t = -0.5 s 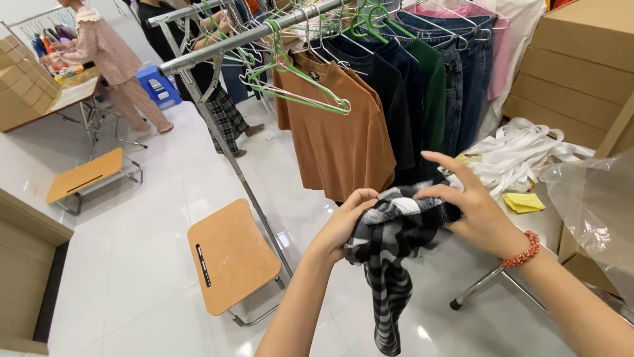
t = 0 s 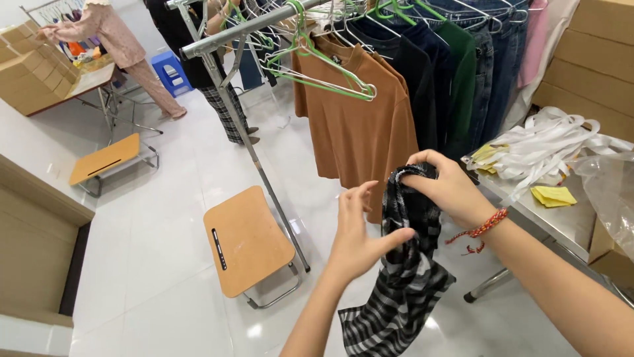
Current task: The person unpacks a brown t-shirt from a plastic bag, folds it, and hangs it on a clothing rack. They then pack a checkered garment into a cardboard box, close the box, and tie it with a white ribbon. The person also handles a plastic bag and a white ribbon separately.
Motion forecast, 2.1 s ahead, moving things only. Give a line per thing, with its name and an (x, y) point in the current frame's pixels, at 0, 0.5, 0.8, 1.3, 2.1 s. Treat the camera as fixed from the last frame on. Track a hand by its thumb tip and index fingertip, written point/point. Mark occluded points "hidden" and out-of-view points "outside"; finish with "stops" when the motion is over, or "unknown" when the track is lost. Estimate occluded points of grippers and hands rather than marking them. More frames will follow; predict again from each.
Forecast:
black and white checkered garment: (406, 258) (406, 206) (375, 194) (334, 150) (320, 145)
green plastic hanger: (319, 69) (319, 69) (319, 69) (317, 67) (296, 73)
left hand: (408, 234)/(375, 182) (353, 220)/(344, 225) (332, 161)/(332, 157) (326, 129)/(324, 119) (308, 132)/(307, 122)
right hand: (409, 180)/(406, 171) (442, 121)/(441, 136) (415, 117)/(412, 140) (303, 55)/(303, 51) (280, 57)/(288, 58)

